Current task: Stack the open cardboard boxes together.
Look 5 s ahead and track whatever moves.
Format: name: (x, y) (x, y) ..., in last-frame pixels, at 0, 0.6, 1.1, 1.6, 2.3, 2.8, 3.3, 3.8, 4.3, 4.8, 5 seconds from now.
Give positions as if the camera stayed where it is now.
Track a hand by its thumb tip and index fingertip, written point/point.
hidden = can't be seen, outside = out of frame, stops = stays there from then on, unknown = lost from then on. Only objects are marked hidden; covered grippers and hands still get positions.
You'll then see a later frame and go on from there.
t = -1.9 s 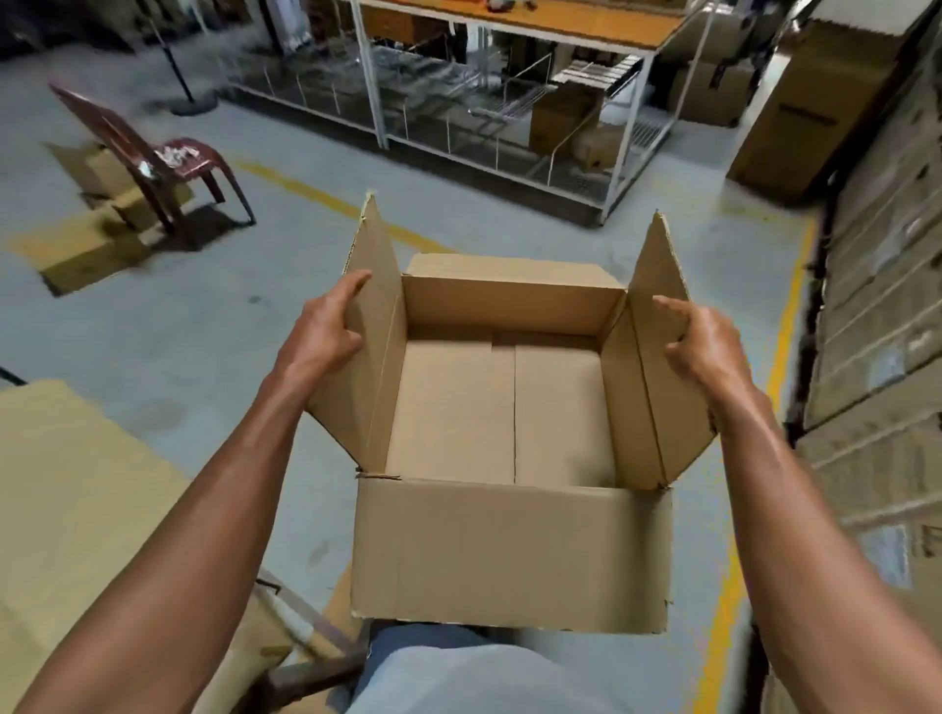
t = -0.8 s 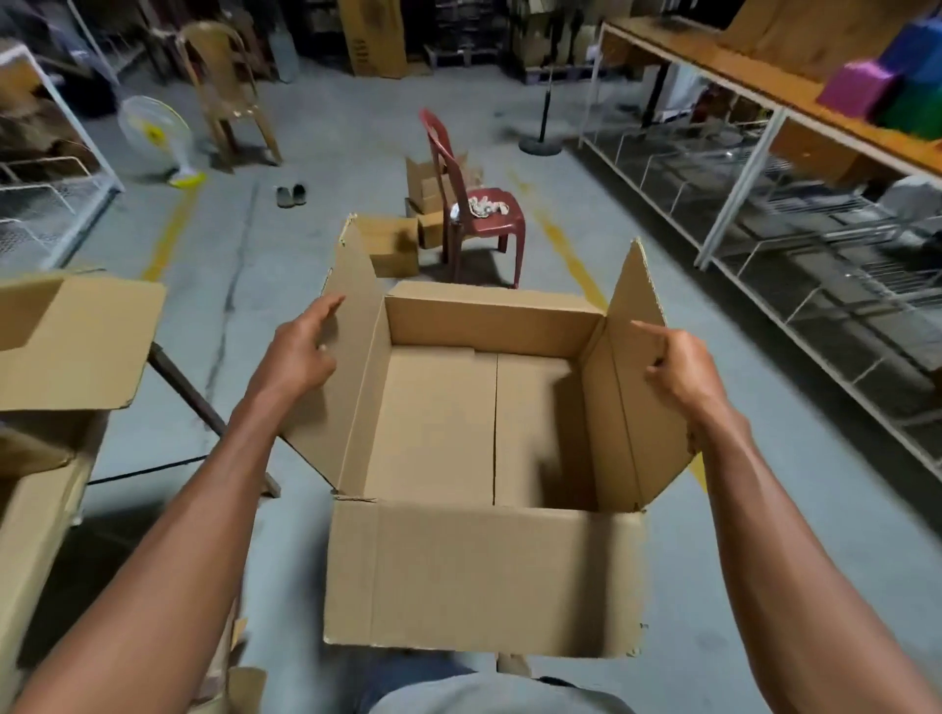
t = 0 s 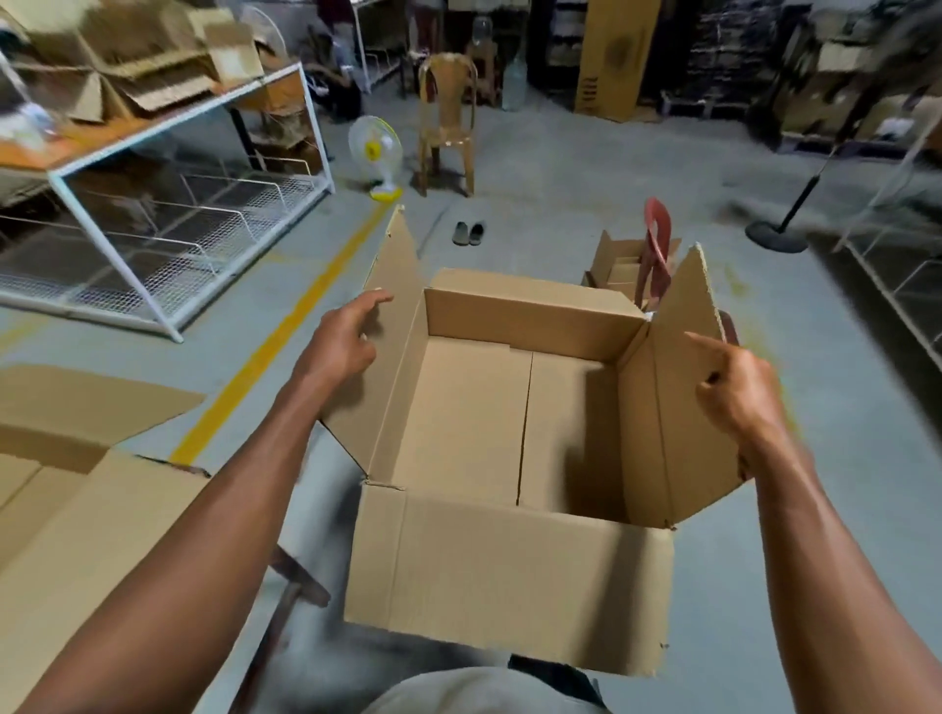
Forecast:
open brown cardboard box with torn flap corner: (523, 424) (427, 264) (303, 215) (193, 180) (3, 123) outside outside outside outside outside outside
left hand: (351, 343)/(387, 295) (290, 243)/(297, 208) (180, 213)/(173, 181) (76, 183)/(52, 151) outside outside outside outside outside outside outside
right hand: (722, 391)/(690, 335) (517, 195)/(493, 174) (369, 147)/(341, 133) (235, 119)/(204, 109) (10, 46)/outside unknown

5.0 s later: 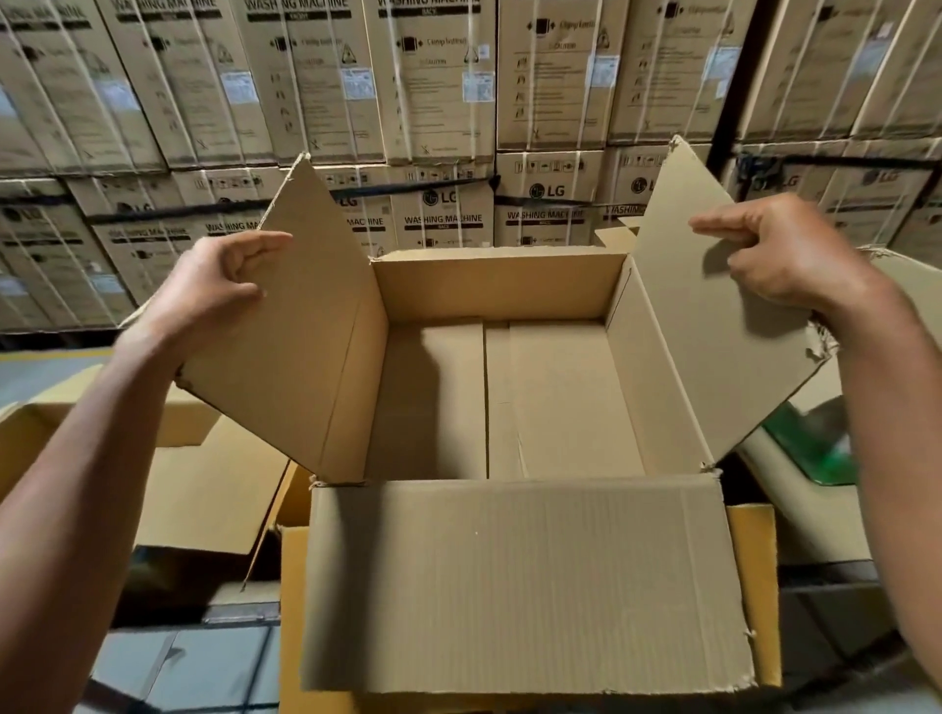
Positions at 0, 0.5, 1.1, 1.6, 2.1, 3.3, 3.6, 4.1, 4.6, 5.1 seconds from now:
open brown cardboard box with torn flap corner: (508, 390) (505, 432) (492, 447) (493, 441) (501, 437) (499, 436) (424, 373) stops
left hand: (244, 304)/(290, 237) (276, 350)/(313, 298) (291, 369)/(313, 329) (280, 396)/(303, 353) (293, 394)/(313, 352) (275, 412)/(288, 370) (279, 407)/(294, 380) (152, 486)/(154, 442) outside outside
right hand: (751, 264)/(698, 214) (707, 312)/(659, 270) (656, 344)/(625, 317) (681, 363)/(648, 333) (688, 366)/(657, 334) (717, 419)/(694, 400) (703, 381)/(688, 371) (549, 336)/(536, 323) (79, 671)/(41, 648) outside

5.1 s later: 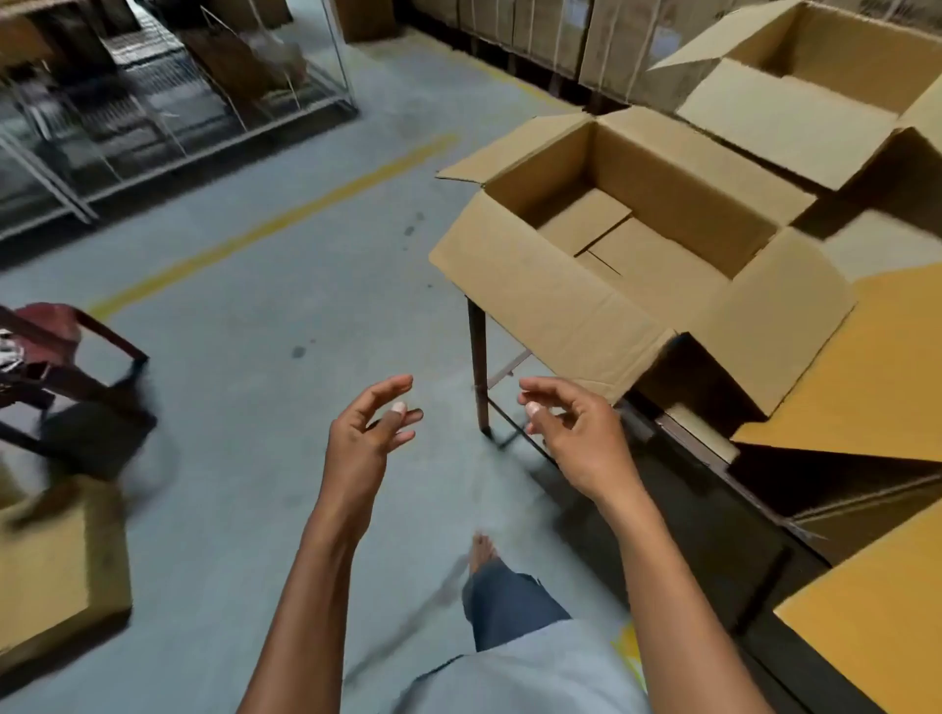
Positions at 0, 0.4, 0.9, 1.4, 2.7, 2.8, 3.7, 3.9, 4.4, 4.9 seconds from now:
open brown cardboard box with clear tape inside: (839, 81) (839, 81) (839, 81) (839, 81) (839, 81) (839, 81) (839, 81) (839, 81) (814, 91) (814, 93)
left hand: (399, 406)/(409, 381) (328, 255)/(335, 238) (335, 128)/(346, 118) (417, 40)/(429, 34) outside outside outside outside outside outside
right hand: (533, 407)/(521, 384) (424, 232)/(418, 218) (410, 125)/(410, 119) (468, 74)/(471, 70) (678, 12)/(689, 1) (696, 10)/outside outside outside (778, 6)/(795, 4) (746, 71)/(772, 64)

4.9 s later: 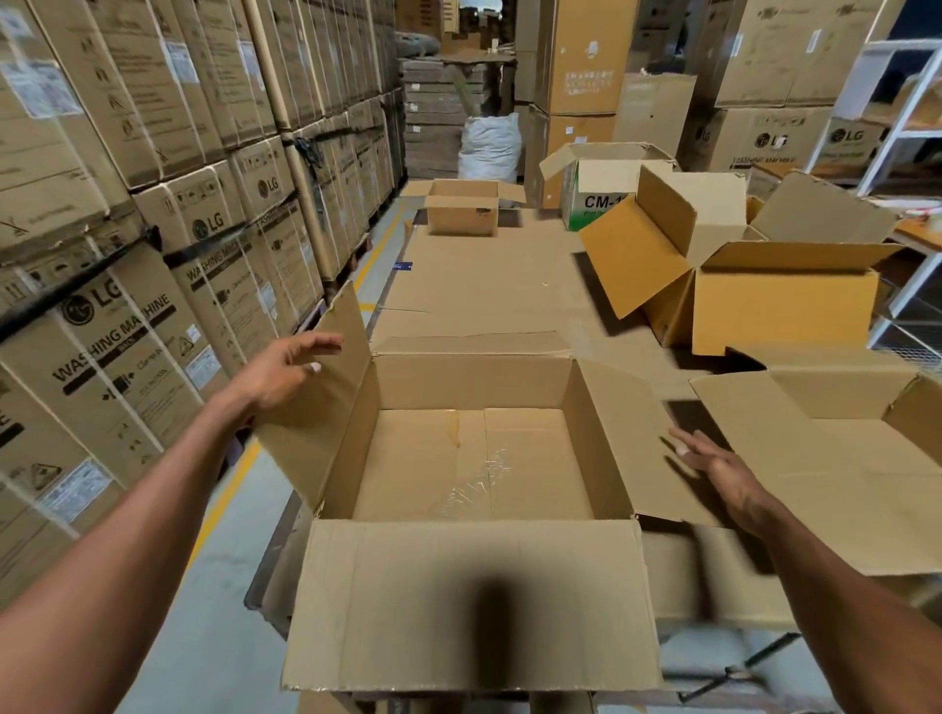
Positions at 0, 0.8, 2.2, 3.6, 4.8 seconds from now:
open brown cardboard box with clear tape inside: (474, 453) (474, 454) outside outside outside
left hand: (316, 372)/(346, 340) (298, 390)/(333, 348) outside/(444, 689) outside outside
right hand: (678, 455)/(665, 427) (645, 391)/(617, 358) unknown

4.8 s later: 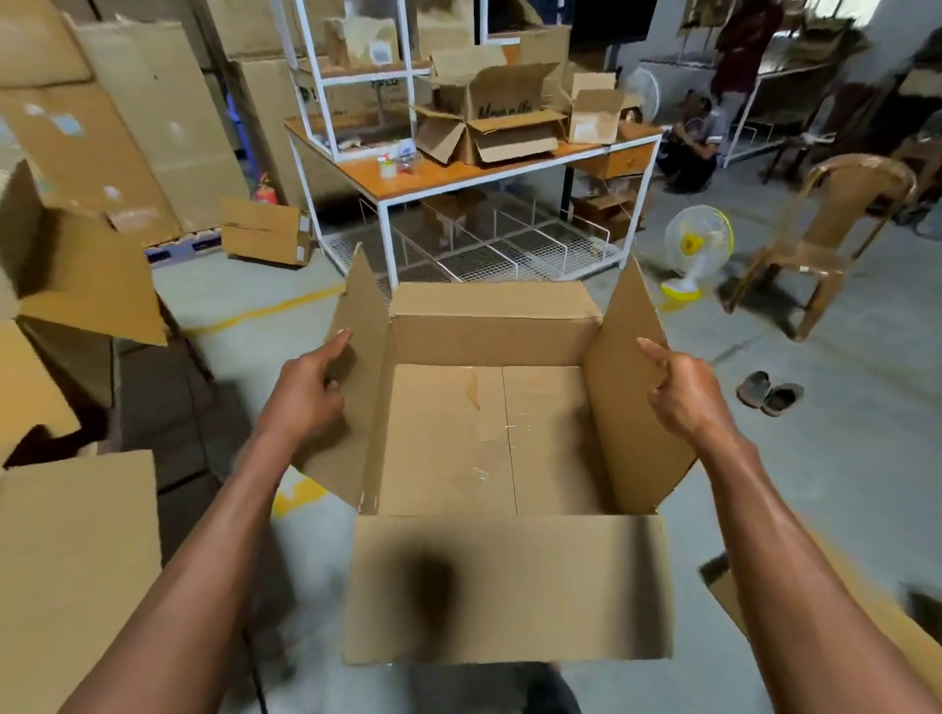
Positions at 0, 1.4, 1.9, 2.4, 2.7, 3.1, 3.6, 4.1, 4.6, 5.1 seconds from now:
open brown cardboard box with clear tape inside: (500, 430) hidden hidden hidden outside outside outside outside outside outside

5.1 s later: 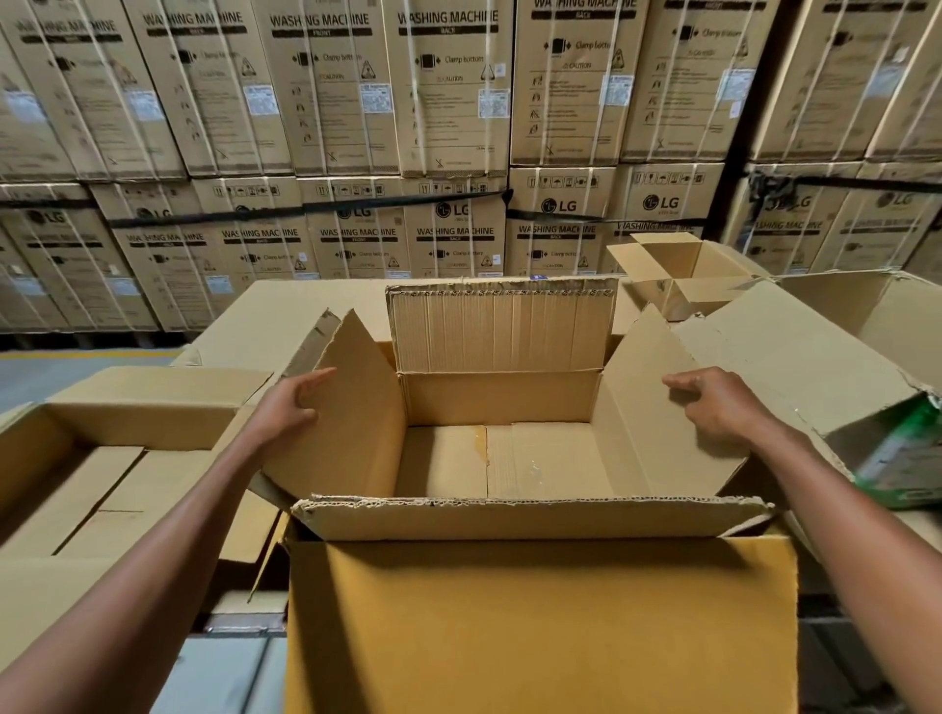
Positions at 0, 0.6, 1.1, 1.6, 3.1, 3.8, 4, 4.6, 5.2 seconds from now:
open brown cardboard box with clear tape inside: (508, 453) (507, 450) (509, 451) (70, 338) stops
open brown cardboard box with interlocked bottom flaps: (118, 493) (118, 493) (118, 493) (118, 493) (118, 493) (118, 493) (118, 493) outside outside
left hand: (306, 426)/(328, 374) (313, 418)/(332, 373) (322, 408)/(331, 372) (227, 478)/(217, 427) outside outside outside outside outside
right hand: (698, 413)/(668, 379) (699, 438)/(702, 401) (686, 423)/(687, 399) (589, 349)/(573, 319) outside outside outside outside (134, 476)/(122, 460)

